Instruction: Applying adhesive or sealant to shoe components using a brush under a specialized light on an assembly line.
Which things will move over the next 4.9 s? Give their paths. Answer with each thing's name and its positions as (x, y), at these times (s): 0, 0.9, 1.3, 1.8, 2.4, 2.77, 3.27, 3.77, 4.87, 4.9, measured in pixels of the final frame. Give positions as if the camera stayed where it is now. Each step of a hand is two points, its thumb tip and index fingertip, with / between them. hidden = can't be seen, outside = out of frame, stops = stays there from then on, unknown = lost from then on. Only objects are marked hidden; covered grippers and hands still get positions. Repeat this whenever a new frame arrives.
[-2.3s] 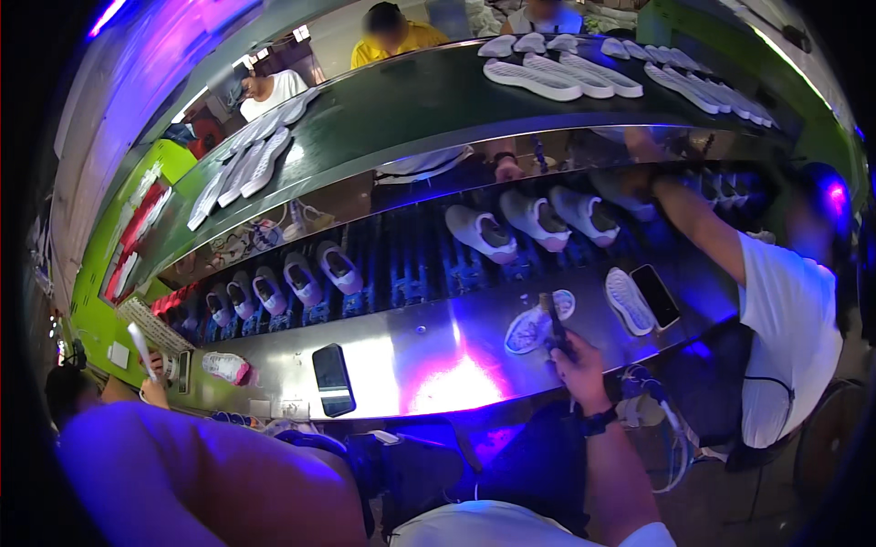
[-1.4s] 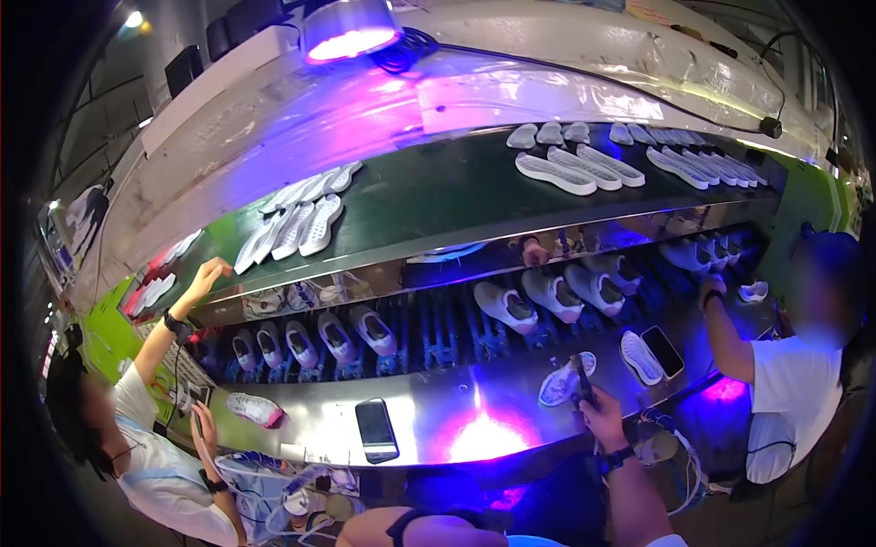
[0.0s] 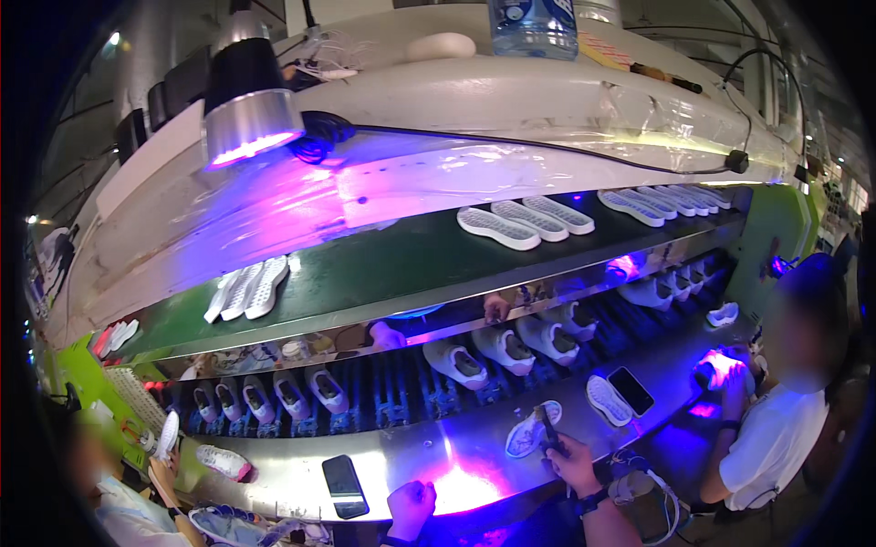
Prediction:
dark-handled glue brush: (552, 433) (548, 424) (554, 428) (550, 430) (545, 434) (543, 437) (540, 440) (542, 441) (530, 428) (531, 430)
left hand: (430, 483)/(424, 496) (434, 485)/(427, 490) (435, 483)/(428, 489) (430, 485)/(425, 494) (425, 489)/(420, 497) (423, 492)/(419, 499) (421, 493)/(417, 500) (421, 495)/(418, 501) (296, 498)/(304, 463) (309, 499)/(316, 467)
right hand: (548, 453)/(547, 438) (544, 443)/(544, 435) (547, 446)/(548, 439) (544, 447)/(544, 440) (539, 453)/(539, 447) (537, 456)/(537, 450) (535, 458)/(536, 453) (536, 459)/(537, 454) (527, 447)/(527, 444) (526, 445)/(526, 440)

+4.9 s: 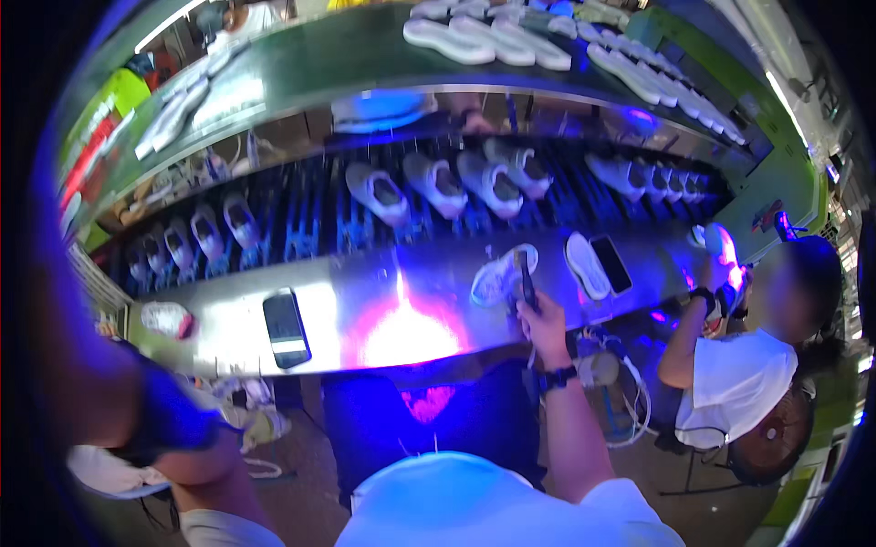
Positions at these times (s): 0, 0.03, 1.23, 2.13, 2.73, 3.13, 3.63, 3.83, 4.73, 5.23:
dark-handled glue brush: (528, 284) (529, 288) (535, 291) (584, 293) (590, 293) (593, 288) (592, 287) (594, 287) (571, 290) (584, 255)
left hand: (130, 376)/(147, 290) (161, 378)/(178, 302) (393, 429)/(396, 393) (642, 370)/(649, 341) (668, 353)/(675, 324) (671, 365)/(679, 339) (682, 359)/(692, 334) (687, 362)/(697, 337) (433, 328)/(449, 282) (453, 175)/(445, 151)
right hand: (521, 310)/(521, 306) (519, 307)/(520, 301) (528, 310)/(528, 302) (580, 309)/(580, 303) (585, 306)/(587, 306) (588, 306)/(590, 306) (588, 304)/(589, 301) (589, 304)/(590, 299) (559, 307)/(560, 301) (579, 275)/(579, 256)

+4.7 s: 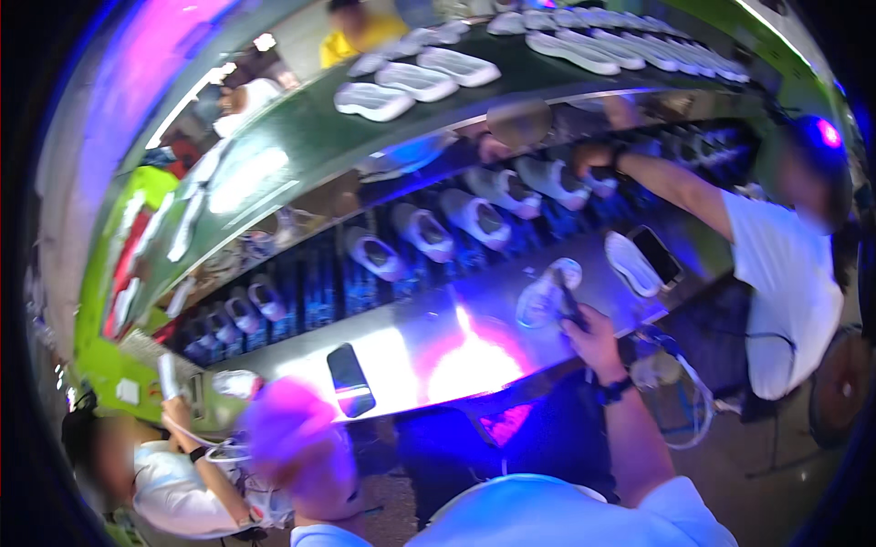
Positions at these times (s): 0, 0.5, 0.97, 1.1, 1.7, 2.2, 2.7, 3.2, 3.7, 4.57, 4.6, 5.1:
dark-handled glue brush: (572, 304) (579, 265) (593, 239) (589, 249) (444, 365) (400, 378) (407, 387) (426, 401) (450, 417) (461, 411) (462, 412) (474, 417)
white shoe upper on a last: (423, 232) (423, 232) (424, 221) (425, 226) (415, 376) (424, 416) (422, 411) (432, 414) (444, 414) (453, 407) (453, 407) (460, 389)
left hand: (378, 397)/(376, 365) (434, 221)/(422, 199) (449, 184)/(430, 191) (441, 194)/(431, 206) (381, 395)/(352, 359) (384, 435)/(371, 413) (375, 424)/(371, 404) (391, 433)/(385, 409) (419, 437)/(407, 411) (437, 430)/(412, 397) (436, 430)/(412, 398) (436, 406)/(410, 376)
right hand: (563, 324)/(564, 316) (575, 288)/(573, 268) (592, 259)/(590, 243) (588, 267)/(587, 252) (443, 378)/(444, 357) (404, 386)/(404, 372) (408, 397)/(408, 384) (427, 410)/(428, 397) (454, 426)/(450, 410) (465, 423)/(463, 407) (465, 424)/(463, 408) (469, 430)/(470, 414)

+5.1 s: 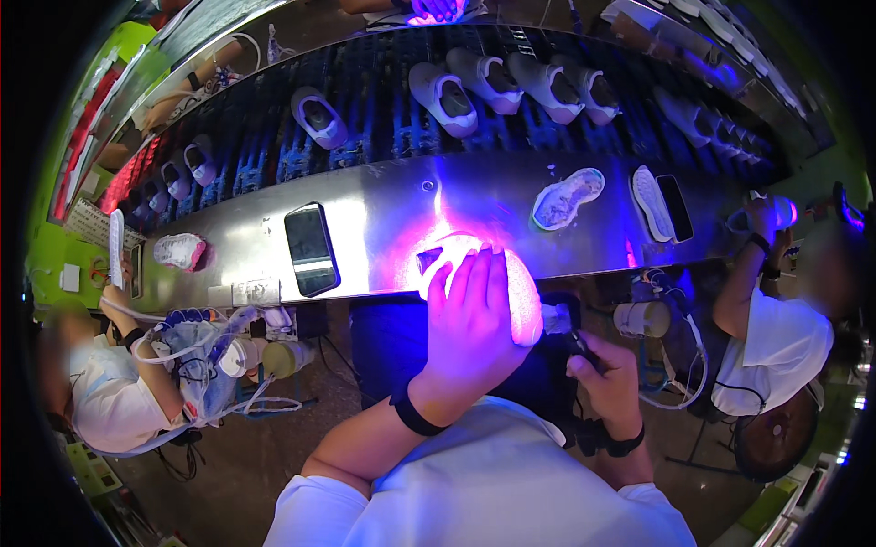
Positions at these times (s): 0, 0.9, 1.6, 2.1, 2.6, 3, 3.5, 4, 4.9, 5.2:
dark-handled glue brush: (575, 342) (576, 196) (620, 233) (659, 218) (657, 216) (658, 299) (688, 298) (700, 252) (645, 268) (672, 254)
white shoe upper on a last: (490, 284) (515, 215) (499, 290) (512, 290) (531, 299) (515, 289) (528, 294) (535, 286) (529, 237) (407, 120)
left hand: (527, 315)/(498, 252) (513, 194)/(494, 124) (524, 355)/(506, 240) (615, 295)/(556, 227) (641, 252)/(606, 229) (602, 261)/(579, 233) (585, 238)/(585, 239) (587, 247)/(621, 264) (556, 207)/(551, 173) (430, 59)/(384, 72)
right hand: (564, 363)/(565, 335) (571, 211)/(575, 184) (628, 269)/(623, 216) (664, 245)/(660, 206) (662, 235)/(660, 209) (663, 316)/(654, 290) (688, 317)/(691, 287) (706, 273)/(709, 238) (641, 290)/(643, 255) (676, 289)/(675, 256)

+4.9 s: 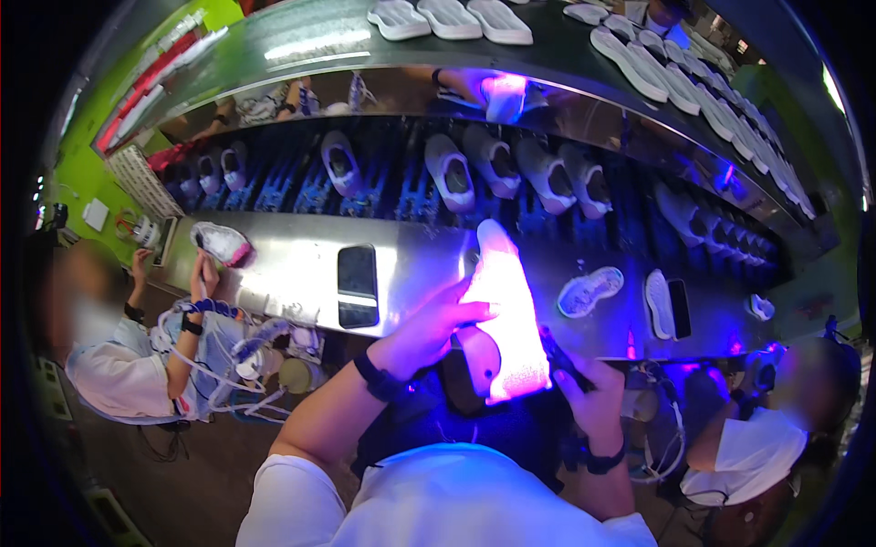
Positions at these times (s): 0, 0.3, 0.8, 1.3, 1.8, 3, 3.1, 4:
dark-handled glue brush: (564, 361) (601, 353) (642, 309) (647, 306) (645, 305) (581, 351) (560, 350) (525, 362)
white shoe upper on a last: (504, 317) (428, 190) (389, 154) (372, 161) stops
white shoe upper on a last: (491, 160) (491, 160) (491, 160) (491, 160) (492, 164) (494, 352) (485, 364) (477, 365)
left hand: (489, 309)/(501, 282) (441, 167)/(406, 166) (466, 122)/(459, 105) (499, 131)/(486, 118) (520, 136)/(504, 128) (516, 382)/(504, 327) (507, 400)/(499, 350) (475, 390)/(487, 360)
right hand: (558, 376)/(565, 351) (599, 381)/(603, 354) (638, 333)/(638, 316) (645, 326)/(645, 309) (638, 323)/(640, 307) (579, 364)/(583, 339) (564, 364)/(567, 340) (525, 376)/(525, 352)

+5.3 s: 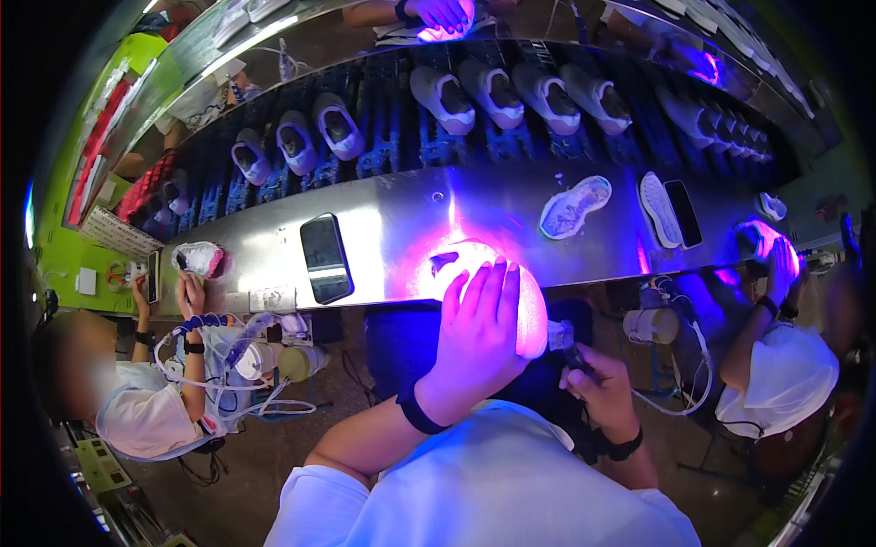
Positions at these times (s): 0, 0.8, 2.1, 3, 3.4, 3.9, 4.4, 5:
dark-handled glue brush: (572, 353) (572, 255) (592, 300) (552, 353) (556, 329) (565, 284) (543, 270) (618, 244)
white shoe upper on a last: (495, 295) (494, 215) (518, 295) (442, 308) (453, 319) (482, 292) (463, 298) (324, 114)
left hand: (523, 330)/(512, 268) (494, 254)/(472, 179) (526, 314)/(517, 272) (433, 301)/(437, 271) (413, 294)/(446, 305) (454, 295)/(508, 311) (438, 309)/(462, 261) (330, 93)/(314, 97)
right hand: (567, 376)/(562, 346) (554, 268)/(560, 241) (593, 320)/(588, 285) (560, 374)/(551, 341) (572, 352)/(560, 313) (571, 304)/(564, 266) (539, 301)/(545, 265) (613, 281)/(613, 246)

